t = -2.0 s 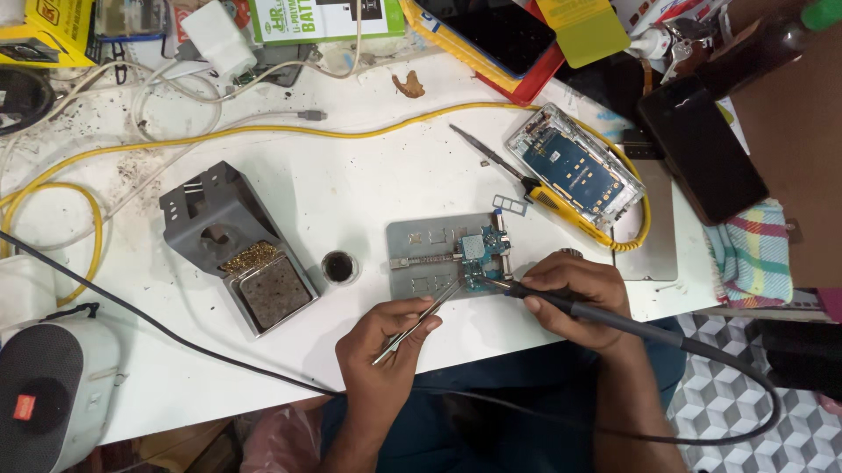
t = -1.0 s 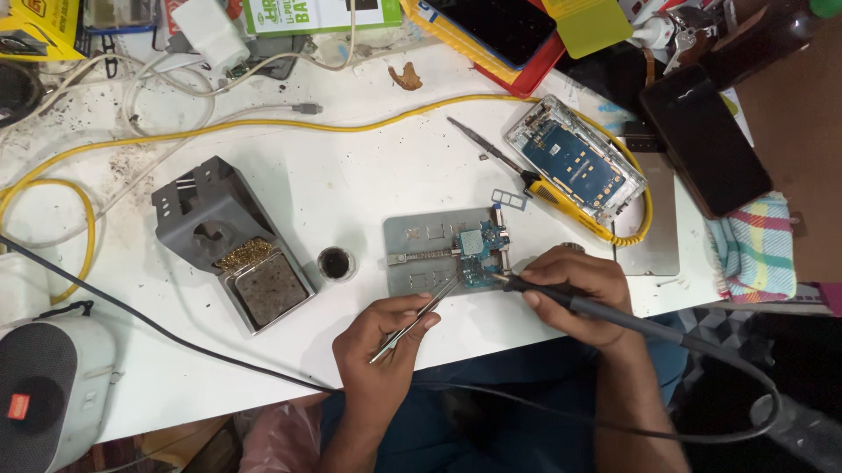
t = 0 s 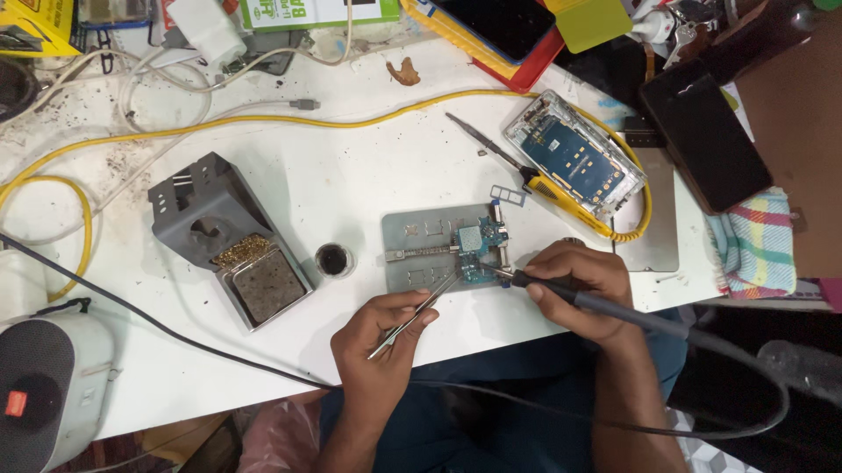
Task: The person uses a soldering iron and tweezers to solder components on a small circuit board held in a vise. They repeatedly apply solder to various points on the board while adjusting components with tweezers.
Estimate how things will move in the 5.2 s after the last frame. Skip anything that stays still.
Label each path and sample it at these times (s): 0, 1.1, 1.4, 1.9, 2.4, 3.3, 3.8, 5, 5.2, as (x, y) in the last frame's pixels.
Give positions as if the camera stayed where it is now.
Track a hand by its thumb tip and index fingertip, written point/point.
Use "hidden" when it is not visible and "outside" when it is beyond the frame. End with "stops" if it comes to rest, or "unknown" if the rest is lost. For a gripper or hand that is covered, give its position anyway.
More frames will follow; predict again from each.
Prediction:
soldering iron with black and grey handle: (572, 297) (614, 262) (613, 273) (569, 338) (313, 373) (288, 359) (292, 313) (655, 248) (659, 239)
metal tweezers: (412, 318) (394, 327) (394, 327) (225, 377) (213, 367) (214, 353) (219, 344) (323, 316) (448, 233)
left hand: (427, 315)/(410, 320) (414, 322)/(391, 319) (417, 323)/(399, 318) (237, 363)/(211, 370) (221, 358)/(207, 348) (225, 346)/(217, 341) (228, 339)/(217, 336) (353, 315)/(328, 304) (455, 245)/(448, 225)
right hand: (533, 289)/(533, 273) (587, 252)/(601, 227) (581, 262)/(596, 233) (529, 308)/(543, 288) (248, 362)/(247, 321) (257, 347)/(223, 311) (230, 301)/(243, 281) (689, 252)/(659, 233) (678, 230)/(649, 220)

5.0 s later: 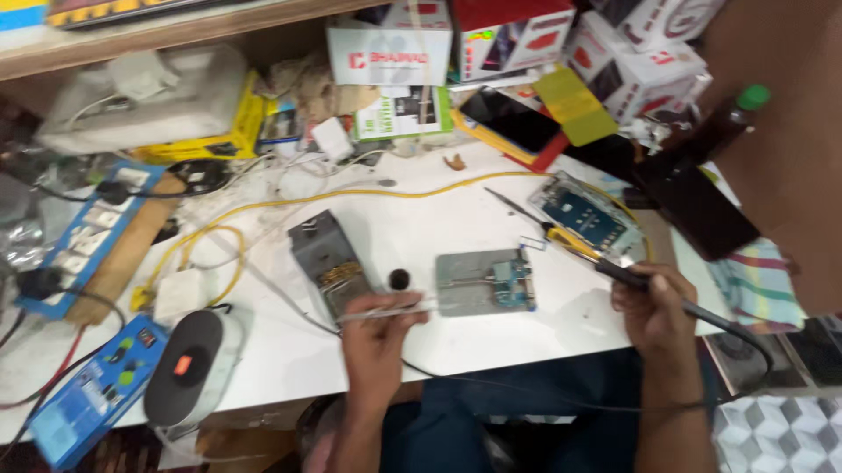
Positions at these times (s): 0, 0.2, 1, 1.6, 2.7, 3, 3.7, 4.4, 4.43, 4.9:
metal tweezers: (385, 311) (474, 260) (480, 237) (479, 237) (477, 241) stops
left hand: (406, 315)/(390, 302) (479, 269)/(474, 253) (490, 249)/(488, 219) (486, 247)/(484, 222) (486, 253)/(480, 239) (487, 253)/(481, 237) stops

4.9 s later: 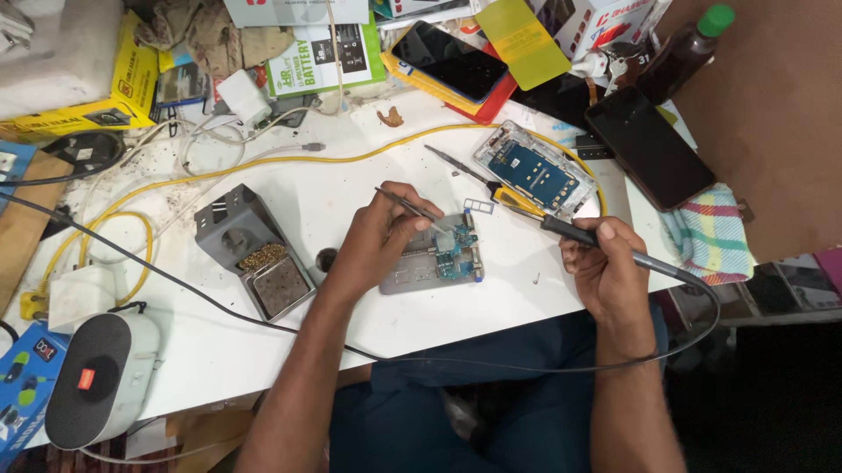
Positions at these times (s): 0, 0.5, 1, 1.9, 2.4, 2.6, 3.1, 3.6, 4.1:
metal tweezers: (414, 209) (414, 210) (411, 210) (420, 205) (425, 211) (423, 204) (422, 212) (421, 214) (411, 227)
left hand: (425, 222)/(418, 204) (425, 221)/(417, 206) (424, 220)/(415, 207) (428, 217)/(421, 198) (435, 221)/(425, 206) (436, 215)/(427, 198) (432, 220)/(424, 207) (430, 222)/(423, 210) (422, 230)/(420, 228)

